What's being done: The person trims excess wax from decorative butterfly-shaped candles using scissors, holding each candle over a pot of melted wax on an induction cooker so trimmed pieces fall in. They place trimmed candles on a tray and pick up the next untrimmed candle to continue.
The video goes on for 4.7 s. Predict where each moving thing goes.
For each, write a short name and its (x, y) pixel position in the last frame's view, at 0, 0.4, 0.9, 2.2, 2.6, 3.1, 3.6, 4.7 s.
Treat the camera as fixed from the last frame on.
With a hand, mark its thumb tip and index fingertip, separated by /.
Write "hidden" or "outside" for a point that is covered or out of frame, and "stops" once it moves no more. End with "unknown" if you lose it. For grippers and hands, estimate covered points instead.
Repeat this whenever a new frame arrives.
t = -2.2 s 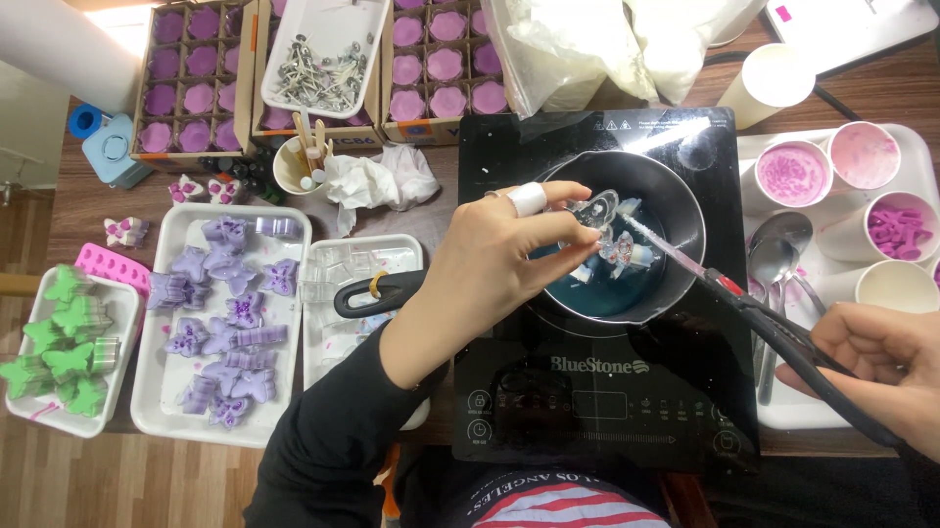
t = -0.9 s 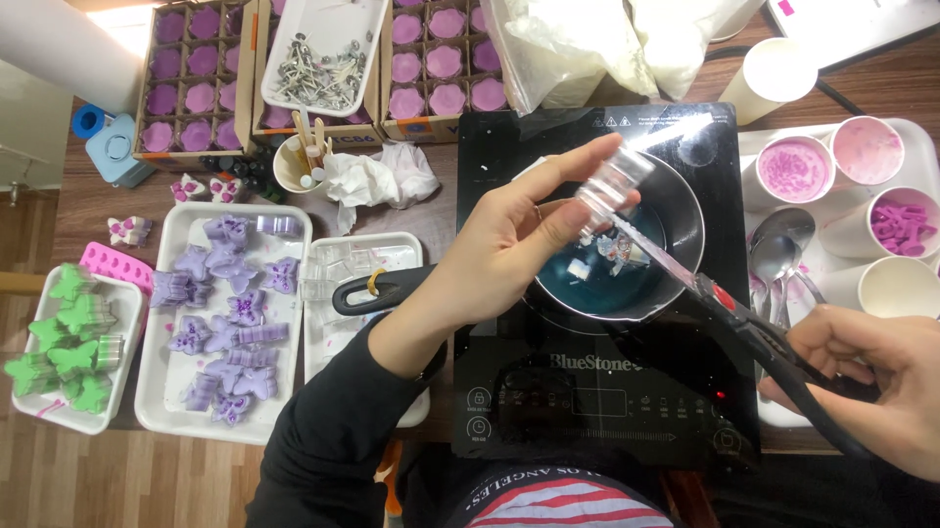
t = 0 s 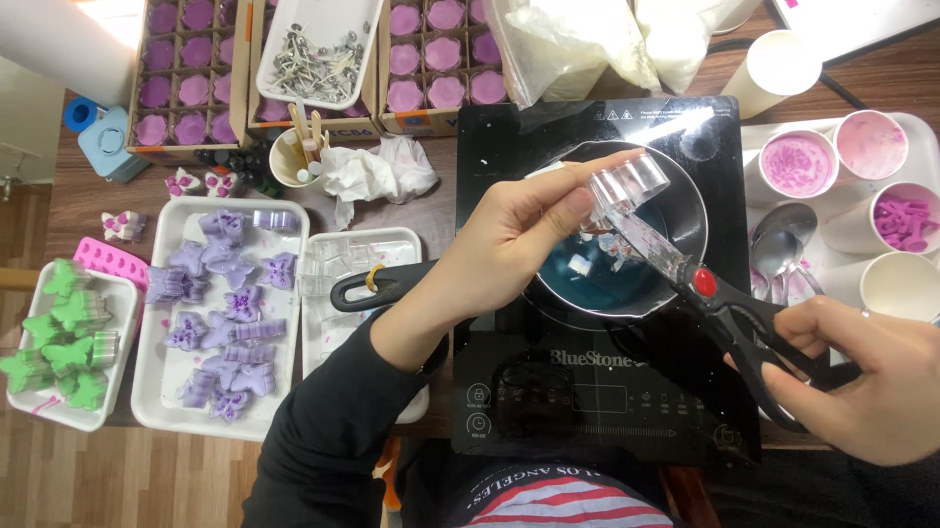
black scissors with red pivot: (705, 285) (705, 281) (703, 281) (737, 277) (711, 291) (691, 285) (700, 274) (697, 278)
clear butterfly candle mold: (627, 185) (617, 176) (605, 172) (582, 214) (584, 206) (630, 201) (635, 189) (621, 200)
left hand: (594, 204)/(628, 164) (585, 190)/(622, 150) (604, 211)/(601, 138) (572, 234)/(586, 175) (556, 220)/(599, 199) (601, 234)/(624, 216) (609, 227)/(633, 204) (601, 228)/(640, 227)
right hand: (766, 366)/(767, 336) (772, 359)/(775, 333) (765, 353)/(800, 324) (803, 349)/(830, 308) (788, 360)/(814, 320) (764, 359)/(787, 326) (771, 353)/(787, 326) (773, 339)/(790, 298)

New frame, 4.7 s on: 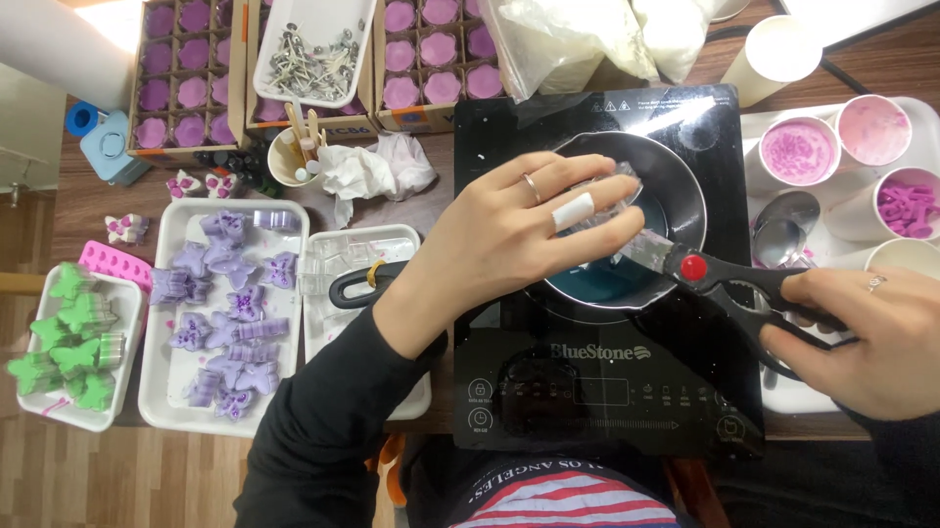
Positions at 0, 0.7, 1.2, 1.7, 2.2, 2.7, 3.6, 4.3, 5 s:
black scissors with red pivot: (693, 268) (699, 277) (715, 265) (747, 279) (716, 280) (546, 308) (484, 316) (478, 302) (480, 300)
clear butterfly candle mold: (614, 191) (581, 177) (569, 200) (587, 220) (499, 244) (378, 371) (404, 373) stops
left hand: (592, 217)/(630, 215) (557, 210)/(616, 193) (559, 231)/(565, 173) (561, 249)/(554, 207) (471, 284)/(426, 223) (364, 410)/(317, 369) (366, 314)/(343, 284) (416, 274)/(415, 271) (382, 311)/(356, 284)
right hand: (770, 327)/(786, 285) (791, 346)/(812, 313) (796, 333)/(825, 300) (722, 335)/(727, 308) (720, 347)/(742, 310) (521, 379)/(520, 342) (458, 375)/(456, 339) (468, 355)/(471, 322) (471, 354)/(473, 325)

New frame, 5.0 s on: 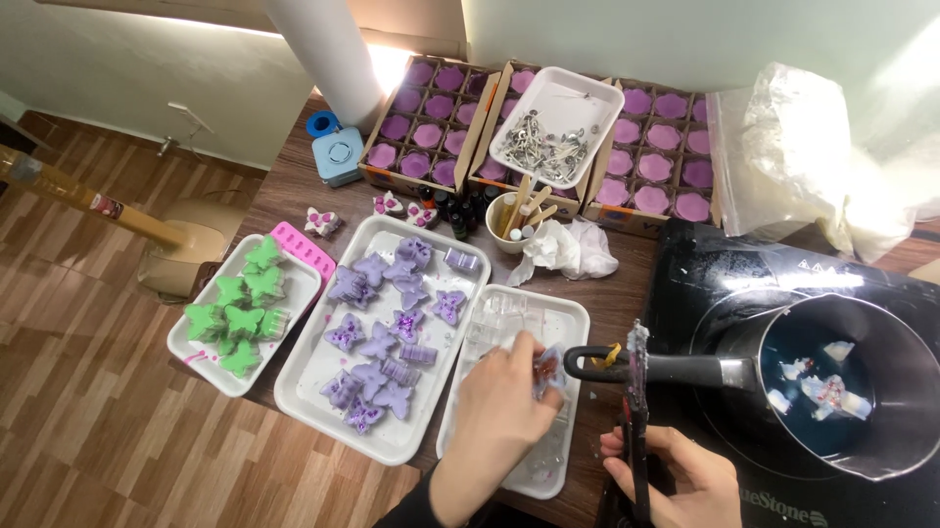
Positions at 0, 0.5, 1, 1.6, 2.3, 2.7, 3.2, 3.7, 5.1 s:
black scissors with red pivot: (636, 411) (735, 441) (863, 472) (867, 450) (869, 451) (864, 444) (865, 446) (860, 451) (882, 459)
butterfly mold with blue and orange wax: (546, 371) (613, 445) (770, 404) (834, 379) (840, 380) (832, 377) (831, 381) (833, 383) (839, 387)
left hand: (555, 391)/(533, 356) (613, 476)/(608, 422) (754, 435)/(771, 362) (803, 404)/(850, 339) (794, 395)/(862, 342) (786, 394)/(859, 344) (796, 401)/(864, 358) (800, 403)/(868, 353) (815, 380)/(838, 366)
right hand: (615, 463)/(621, 433) (720, 488)/(742, 456) outside outside outside outside outside outside outside

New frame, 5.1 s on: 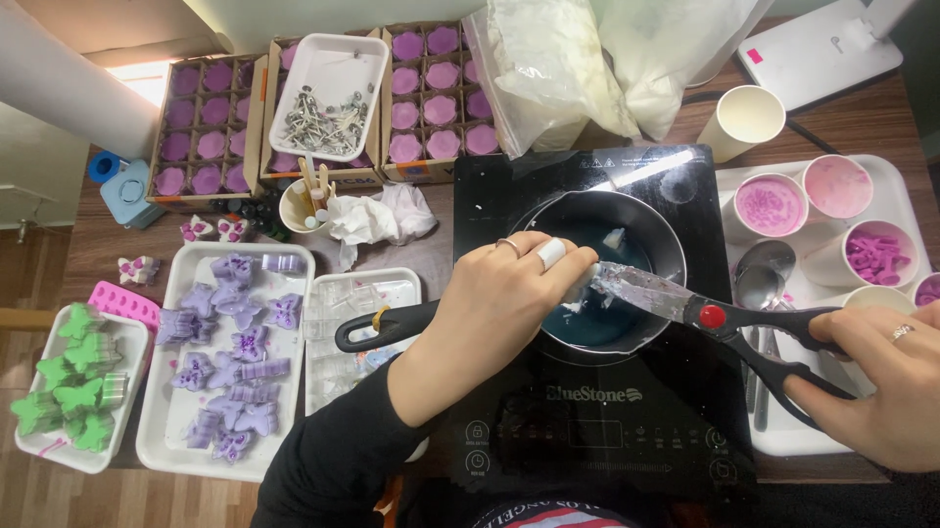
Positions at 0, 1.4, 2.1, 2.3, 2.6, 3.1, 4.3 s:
black scissors with red pivot: (712, 315) (738, 324) (723, 323) (714, 323) (704, 320) (691, 321) (704, 302)
butterfly mold with blue and orange wax: (582, 282) (591, 265) (586, 273) (586, 279) (584, 283) (577, 274) (557, 231)
left hand: (573, 279)/(585, 260) (593, 310)/(594, 216) (602, 325)/(601, 232) (601, 326)/(602, 237) (595, 331)/(602, 245) (588, 327)/(599, 242) (567, 268)/(553, 190)
right hand: (800, 378)/(815, 333) (820, 400)/(841, 343) (791, 386)/(831, 344) (793, 389)/(827, 348) (797, 383)/(818, 328) (768, 380)/(787, 337) (738, 378)/(784, 373)

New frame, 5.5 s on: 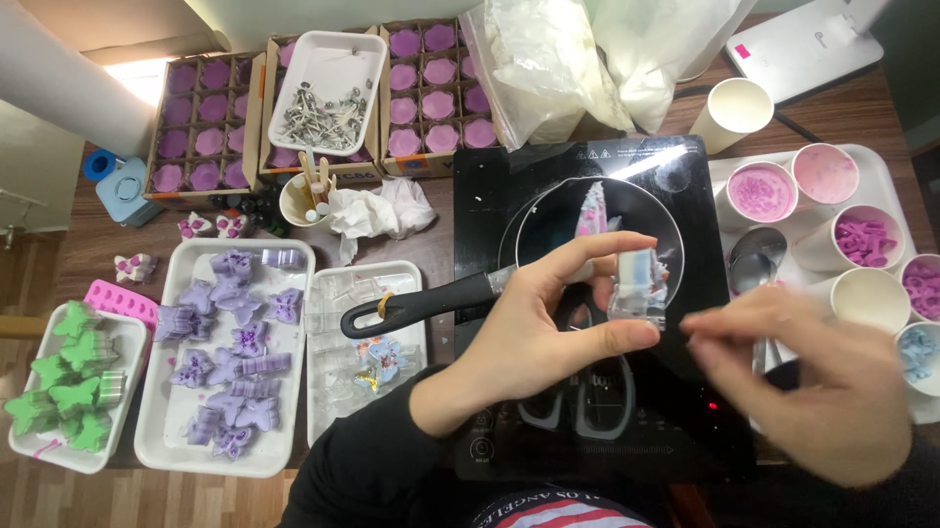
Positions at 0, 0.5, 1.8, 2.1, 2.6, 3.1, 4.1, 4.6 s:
black scissors with red pivot: (585, 311) (585, 311) (585, 311) (585, 311) (580, 263) (601, 267) (705, 321) (708, 300)
butterfly mold with blue and orange wax: (639, 286) (622, 287) (603, 263) (604, 262) (630, 224) (651, 248) (589, 249) (577, 243)
left hand: (648, 345)/(646, 252) (637, 344)/(635, 248) (598, 288)/(596, 210) (598, 286)/(601, 204) (637, 255)/(621, 176) (660, 306)/(644, 210) (594, 279)/(571, 219) (583, 269)/(567, 211)
right hand: (702, 355)/(695, 322) (643, 317)/(654, 290) (638, 262)/(645, 249) (649, 271)/(649, 257) (650, 296)/(611, 301) (654, 319)/(623, 318) (784, 398)/(755, 335) (797, 400)/(774, 334)

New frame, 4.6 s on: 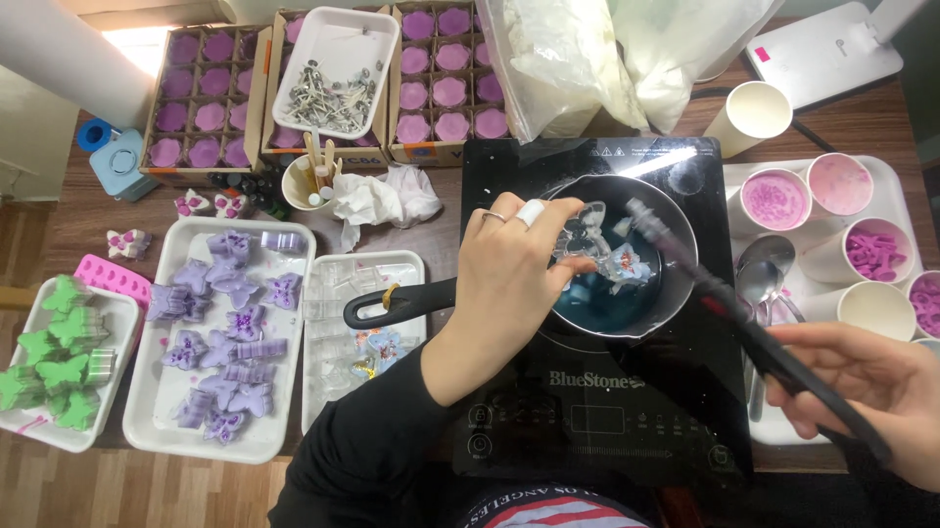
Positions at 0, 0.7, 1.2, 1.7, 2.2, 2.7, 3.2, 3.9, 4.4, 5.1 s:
black scissors with red pivot: (717, 301) (700, 277) (684, 275) (664, 243) (631, 299) (399, 396) (364, 363) (385, 340) (372, 343) (371, 370)
butterfly mold with blue and orange wax: (583, 239) (594, 233) (601, 231) (586, 265) (501, 350) (364, 409) (413, 400) (413, 400) (413, 400) hidden
pale blue butterfly candle in mold: (383, 348) (383, 348) (383, 348) (383, 348) (383, 348) (383, 348) (383, 348) (389, 334) (398, 342) (346, 373)
left hand: (593, 264)/(580, 204) (589, 253)/(601, 197) (589, 241)/(583, 229) (603, 315)/(597, 226) (485, 422)/(451, 317) (351, 438)/(301, 392) (366, 350)/(338, 304) (385, 352)/(357, 304) (388, 370)/(365, 312) (335, 414)/(290, 341)
right hand: (793, 404)/(772, 338) (761, 376)/(722, 318) (732, 379)/(701, 320) (660, 359)/(654, 285) (588, 376)/(614, 288) (428, 432)/(445, 347) (407, 404)/(423, 338) (424, 380)/(439, 322) (416, 381)/(432, 324) (426, 392)/(440, 338)

